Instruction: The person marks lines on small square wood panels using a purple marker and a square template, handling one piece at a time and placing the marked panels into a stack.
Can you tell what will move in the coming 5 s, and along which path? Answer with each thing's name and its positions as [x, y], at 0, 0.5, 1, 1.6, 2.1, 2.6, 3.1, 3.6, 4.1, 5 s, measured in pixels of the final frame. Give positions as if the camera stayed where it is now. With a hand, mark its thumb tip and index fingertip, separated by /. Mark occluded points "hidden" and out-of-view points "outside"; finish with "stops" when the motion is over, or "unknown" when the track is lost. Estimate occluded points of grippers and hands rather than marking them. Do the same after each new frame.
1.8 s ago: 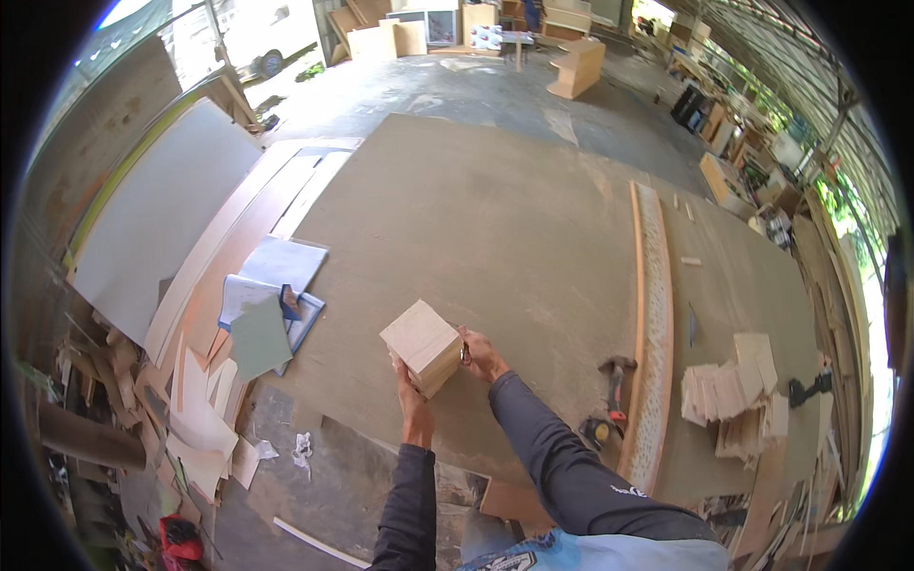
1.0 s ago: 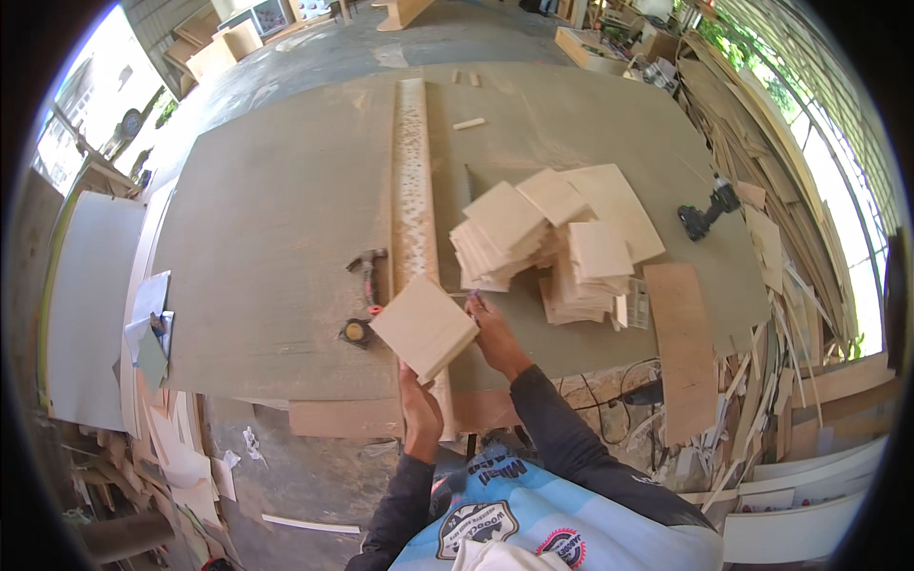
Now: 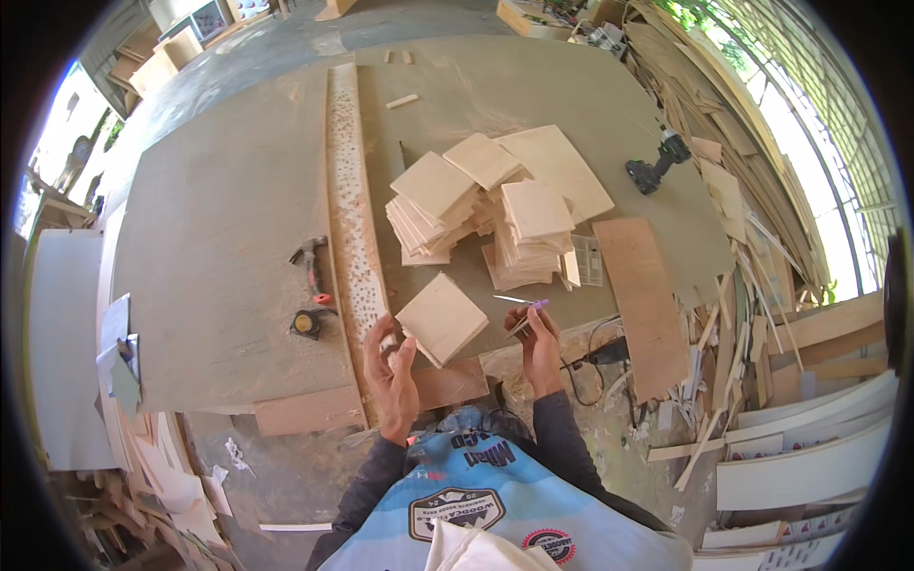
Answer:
purple-topped drawing compass: [531, 304] [511, 278] [438, 297] [446, 302] [443, 304] [443, 311] [452, 312] [448, 315] stops
left hand: [406, 341]/[392, 318] [381, 310]/[379, 300] [420, 335]/[394, 311] [428, 332]/[400, 308] [426, 331]/[406, 309] [425, 332]/[411, 308] [428, 329]/[400, 304] [427, 328]/[405, 305] stops
right hand: [535, 309]/[523, 311] [508, 288]/[503, 282] [442, 306]/[440, 294] [446, 311]/[442, 300] [445, 311]/[442, 303] [436, 324]/[440, 317] [446, 324]/[451, 315] [439, 327]/[448, 320] [437, 329]/[440, 325] [439, 333]/[446, 327]

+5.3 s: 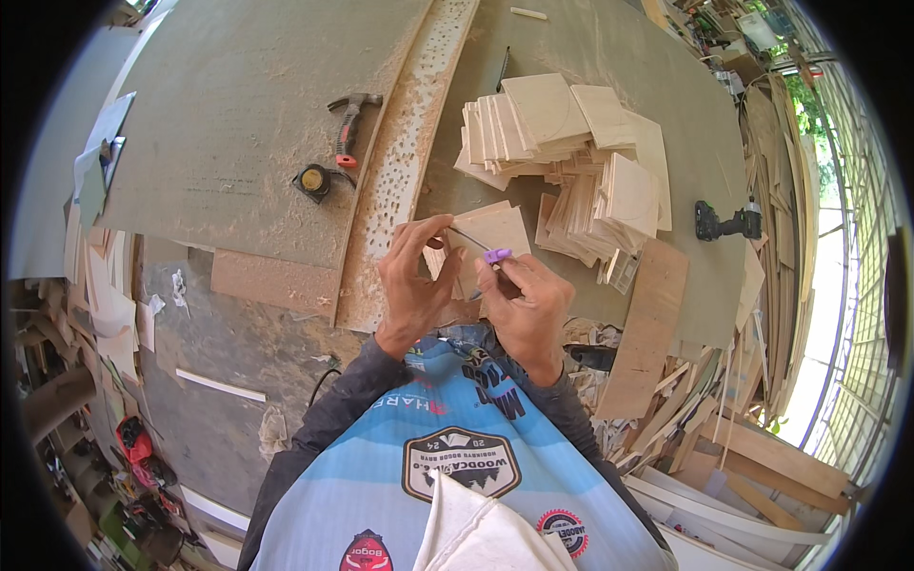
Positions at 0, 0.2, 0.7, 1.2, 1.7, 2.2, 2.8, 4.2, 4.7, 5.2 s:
purple-topped drawing compass: [493, 256] [491, 256] [497, 244] [504, 199] [495, 184] [654, 259] [634, 305] [481, 240] [473, 244] [480, 248]
square wood panel: [484, 247] [484, 247] [484, 247] [484, 247] [484, 247] [495, 249] [600, 116] [547, 102] stops
left hand: [456, 251]/[451, 218] [456, 252]/[450, 217] [456, 251]/[448, 217] [456, 251]/[448, 215] [455, 252]/[445, 215] [478, 298]/[466, 212] [577, 157]/[573, 69] [456, 265]/[433, 217] [454, 263]/[439, 218] [458, 260]/[446, 219]
right hand: [480, 266]/[490, 263] [478, 266]/[488, 262] [489, 258]/[497, 247] [505, 215]/[510, 199] [503, 192]/[502, 177] [636, 257]/[644, 253] [620, 304]/[623, 299] [479, 253]/[487, 241] [471, 258]/[482, 249] [470, 262]/[484, 252]

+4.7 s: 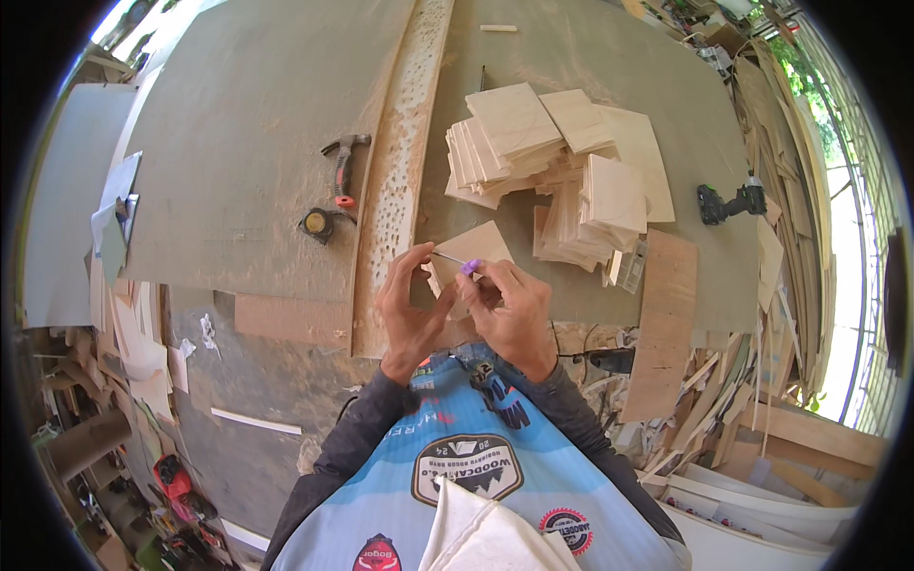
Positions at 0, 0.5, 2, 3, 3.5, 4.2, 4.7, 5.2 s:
purple-topped drawing compass: [466, 266] [471, 269] [480, 217] [583, 232] [656, 312] [498, 265] [475, 260] [468, 265]
square wood panel: [470, 266] [470, 266] [470, 266] [477, 269] [607, 188] [618, 198] stops
left hand: [452, 285]/[431, 245] [455, 282]/[437, 245] [459, 285]/[433, 240] [476, 311]/[444, 237] [586, 237]/[575, 133] [437, 278]/[423, 235] [444, 284]/[436, 241] [445, 283]/[436, 240]
right hand: [462, 279]/[472, 269] [461, 283]/[474, 272] [482, 231]/[488, 215] [571, 236]/[583, 232] [640, 310]/[648, 307] [494, 276]/[501, 269] [470, 271]/[480, 266] [463, 277]/[473, 271]

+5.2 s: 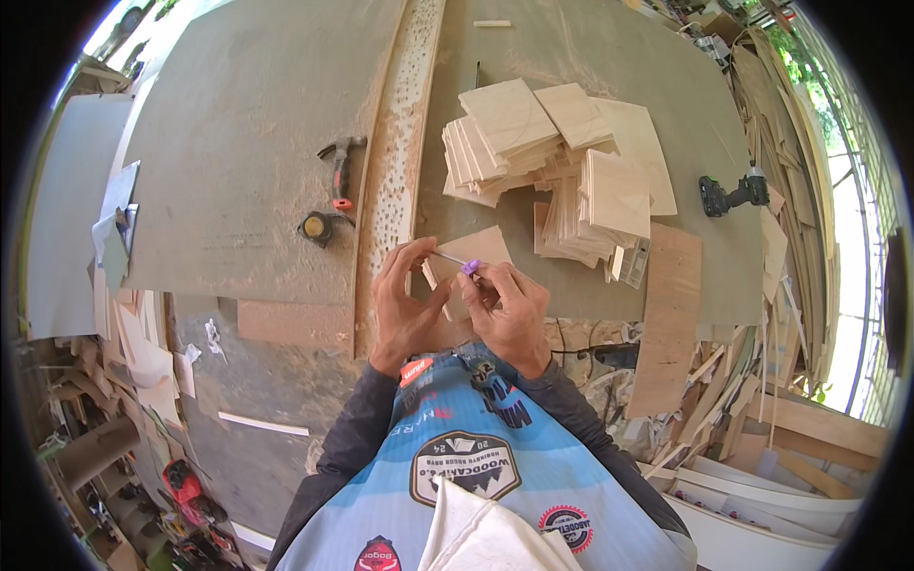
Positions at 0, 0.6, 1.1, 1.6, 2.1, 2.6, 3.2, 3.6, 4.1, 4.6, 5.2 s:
purple-topped drawing compass: [467, 266] [472, 266] [470, 272] [471, 272] [477, 269] [478, 260] [483, 213] [472, 206] [462, 202] [582, 229] [585, 298]
square wood panel: [468, 270] [468, 270] [468, 270] [468, 270] [468, 270] [468, 270] [468, 270] [468, 270] [468, 270] [479, 267] [525, 119]
left hand: [445, 284]/[435, 241] [446, 283]/[436, 240] [447, 281]/[440, 241] [448, 282]/[441, 240] [450, 283]/[442, 240] [451, 282]/[439, 238] [453, 279]/[438, 234] [454, 280]/[438, 234] [452, 279]/[431, 232] [473, 312]/[445, 234] [502, 159]/[468, 82]
right hand: [462, 278]/[472, 272] [465, 279]/[474, 272] [458, 285]/[472, 281] [462, 284]/[475, 280] [466, 282]/[480, 278] [473, 273]/[483, 265] [487, 226]/[490, 211] [479, 215]/[479, 200] [472, 211]/[467, 196] [570, 237]/[579, 233] [573, 303]/[583, 297]

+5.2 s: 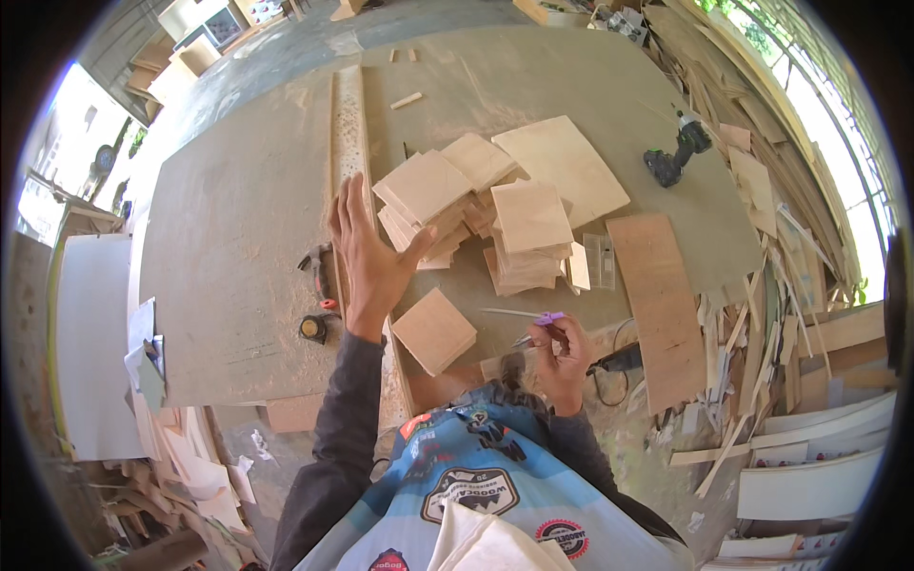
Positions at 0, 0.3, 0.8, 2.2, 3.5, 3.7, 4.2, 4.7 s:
purple-topped drawing compass: [543, 318] [493, 314] [433, 325] [433, 330] [433, 327] [434, 311] [417, 283] [408, 277]
left hand: [417, 231]/[362, 183] [417, 341]/[382, 310] [426, 351]/[393, 321] stops
right hand: [532, 327]/[541, 318] [487, 325]/[493, 315] [428, 336]/[433, 325] [424, 343]/[433, 333] [428, 338]/[435, 328] [433, 324]/[438, 314] [423, 288]/[419, 275] [417, 283]/[409, 269]

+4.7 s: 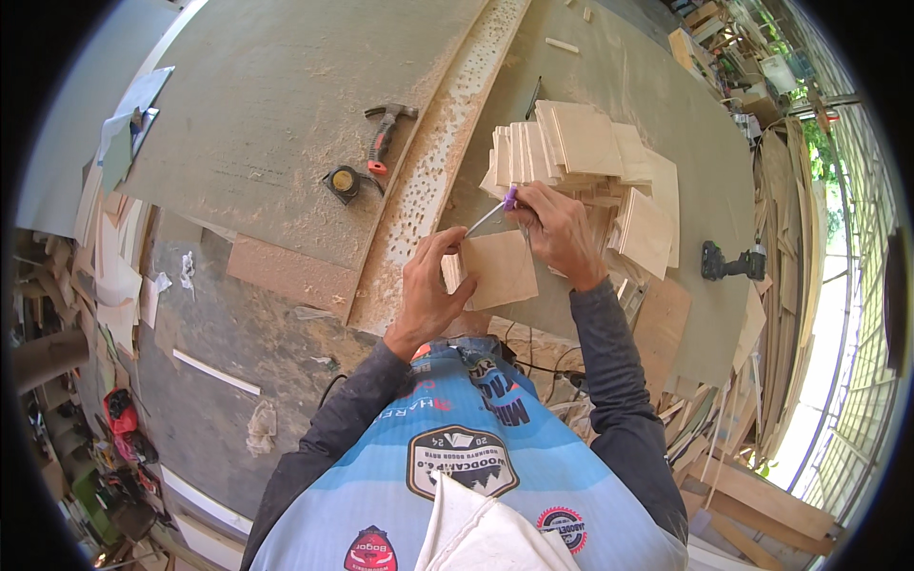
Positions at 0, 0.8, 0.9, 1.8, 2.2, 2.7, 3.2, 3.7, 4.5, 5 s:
purple-topped drawing compass: [506, 201] [522, 230] [518, 231] [509, 233] [508, 227] [513, 233] [512, 242] [514, 228] [564, 231] [628, 333]
square wood panel: [498, 270] [498, 270] [498, 270] [498, 270] [498, 270] [498, 270] [498, 270] [498, 270] [499, 269] [617, 193]
left hand: [472, 277]/[464, 231] [473, 274]/[460, 228] [472, 273]/[458, 227] [473, 273]/[463, 230] [473, 273]/[465, 231] [476, 272]/[467, 230] [475, 272]/[467, 230] [475, 272]/[467, 229] [487, 299]/[474, 227] [560, 230]/[572, 135]
right hand: [511, 213]/[516, 196] [522, 240]/[530, 225] [519, 241]/[527, 227] [512, 242]/[520, 231] [515, 233]/[519, 225] [522, 238]/[520, 227] [519, 247]/[519, 236] [520, 233]/[521, 224] [564, 236]/[572, 230] [613, 329]/[623, 327]

